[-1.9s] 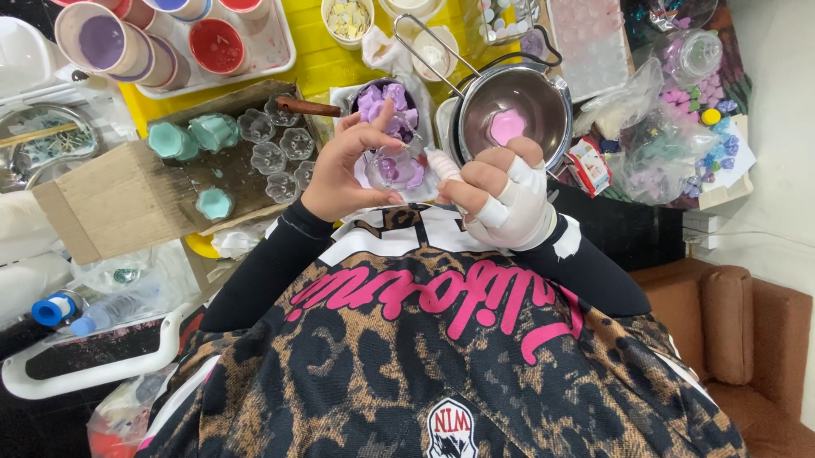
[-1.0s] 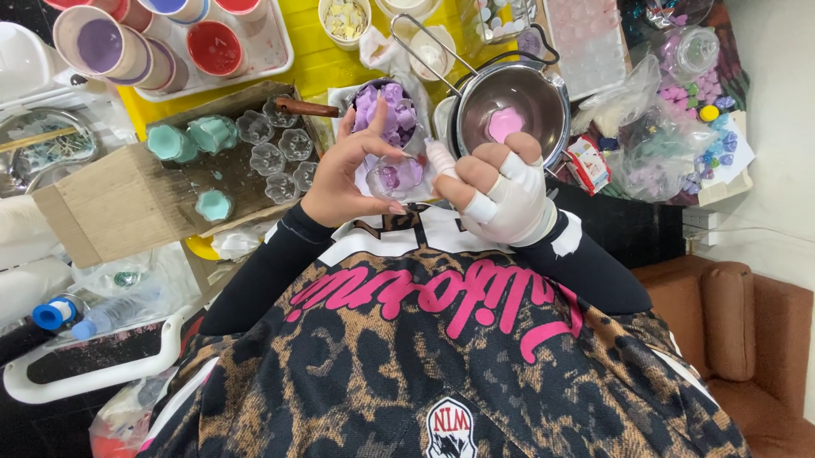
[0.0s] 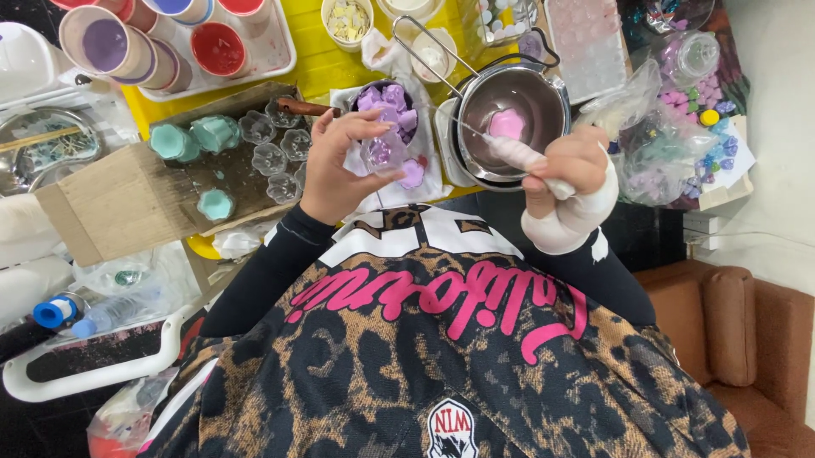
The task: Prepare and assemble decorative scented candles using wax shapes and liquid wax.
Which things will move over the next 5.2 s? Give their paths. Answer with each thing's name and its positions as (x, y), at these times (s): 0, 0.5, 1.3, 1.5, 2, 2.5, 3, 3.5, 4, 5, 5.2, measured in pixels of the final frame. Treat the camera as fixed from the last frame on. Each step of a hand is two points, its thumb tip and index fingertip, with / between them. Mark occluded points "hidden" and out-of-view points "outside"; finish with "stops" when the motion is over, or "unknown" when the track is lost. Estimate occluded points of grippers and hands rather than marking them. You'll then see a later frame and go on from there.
clear plastic flower mold: (382, 149) (373, 142) hidden hidden hidden hidden (383, 108) (377, 106) (380, 118) (386, 115) (384, 111)
metal tool with white wrapped handle: (507, 150) (482, 158) (477, 165) (476, 166) (469, 173) (467, 177) (468, 177) (469, 178) (454, 158) (438, 158) (442, 159)
left hand: (402, 178)/(383, 135) (386, 155)/(376, 122) (382, 104)/(379, 120) (388, 103)/(381, 117) (388, 101)/(387, 111) (369, 113)/(386, 103) (366, 125)/(393, 94) (365, 119)/(383, 90) (374, 139)/(401, 104) (364, 119)/(398, 103) (354, 108)/(392, 96)
right hand: (513, 175)/(536, 170) (497, 180)/(517, 172) (487, 182)/(502, 177) (486, 184)/(500, 180) (476, 194)/(485, 189) (474, 199)/(483, 192) (475, 199)/(485, 192) (474, 202)/(486, 193) (468, 178)/(471, 179) (451, 184)/(444, 179) (456, 186)/(449, 181)

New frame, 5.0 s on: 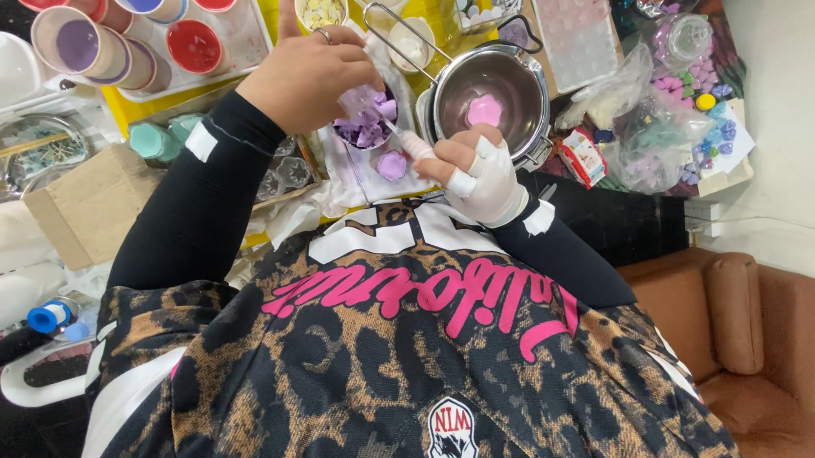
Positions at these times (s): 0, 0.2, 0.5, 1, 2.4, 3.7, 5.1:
clear plastic flower mold: (360, 103) (358, 100) (352, 98) (342, 101) (328, 135) (342, 132) (370, 148)
metal tool with white wrapped handle: (411, 142) (417, 144) (420, 142) (420, 142) (399, 161) (485, 111) (429, 194)
left hand: (338, 109)/(371, 90) (328, 98)/(365, 83) (336, 107)/(368, 82) (339, 120)/(345, 87) (341, 155)/(328, 125) (356, 155)/(346, 113) (362, 151)/(375, 137)
right hand: (427, 169)/(418, 164) (433, 171)/(424, 166) (446, 173)/(425, 160) (425, 165)/(422, 153) (409, 198)/(395, 183) (506, 118)/(520, 110) (438, 232)/(438, 219)

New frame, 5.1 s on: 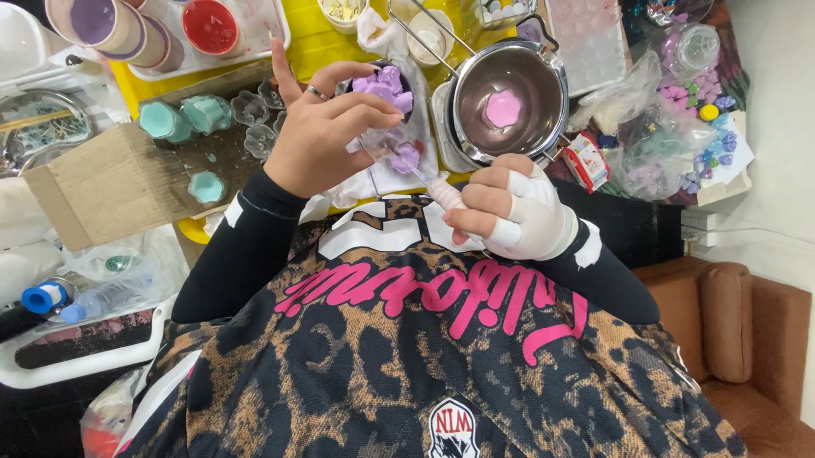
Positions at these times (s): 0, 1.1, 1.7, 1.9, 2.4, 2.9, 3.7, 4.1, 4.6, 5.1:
metal tool with white wrapped handle: (439, 190) (423, 190) (438, 181) (431, 176) (451, 159) (468, 162) (446, 158) (448, 160) (438, 150) (428, 148)
right hand: (446, 228)/(447, 215) (443, 214)/(430, 216) (447, 220)/(442, 206) (437, 207)/(438, 197) (456, 192)/(474, 175) (476, 189)/(499, 173) (449, 192)/(452, 176) (453, 182)/(462, 171) (448, 172)/(454, 161) (440, 171)/(446, 159)

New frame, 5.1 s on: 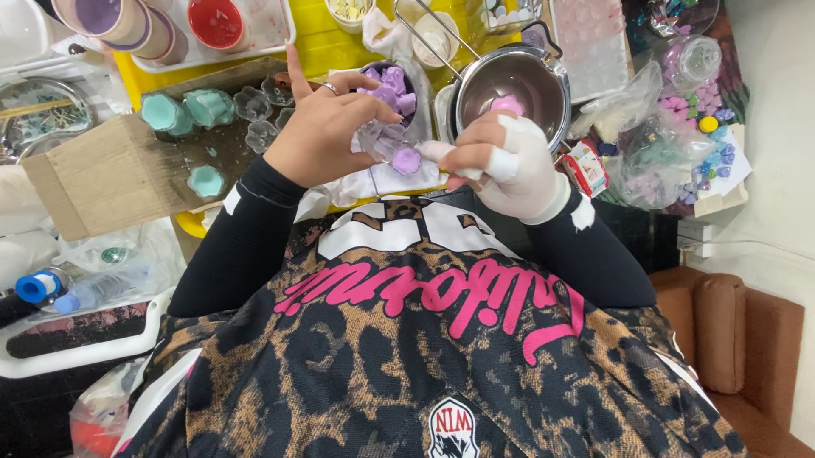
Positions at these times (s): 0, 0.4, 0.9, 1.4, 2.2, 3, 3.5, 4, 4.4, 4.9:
clear plastic flower mold: (379, 137) (377, 138) (377, 143) (381, 145) (363, 157) (231, 177) (230, 147) (220, 149) (210, 151) (210, 151)
metal tool with white wrapped handle: (433, 150) (452, 163) (446, 166) (502, 148) (529, 124) (470, 113) (468, 128) (465, 130) (465, 146) (470, 154)
left hand: (373, 157)/(390, 123) (371, 157)/(387, 123) (378, 171)/(392, 129) (378, 176)/(391, 131) (379, 176)/(366, 147) (260, 179)/(211, 162) (253, 157)/(217, 139) (217, 147)/(221, 118) (240, 130)/(286, 101) (351, 180)/(352, 125)
right hand: (443, 173)/(450, 162) (461, 189)/(469, 175) (461, 184)/(458, 180) (518, 171)/(535, 161) (602, 120)/(583, 114) (525, 94)/(519, 92) (517, 111)/(514, 110) (522, 123)/(519, 118) (511, 149)/(513, 138) (512, 163)/(514, 151)

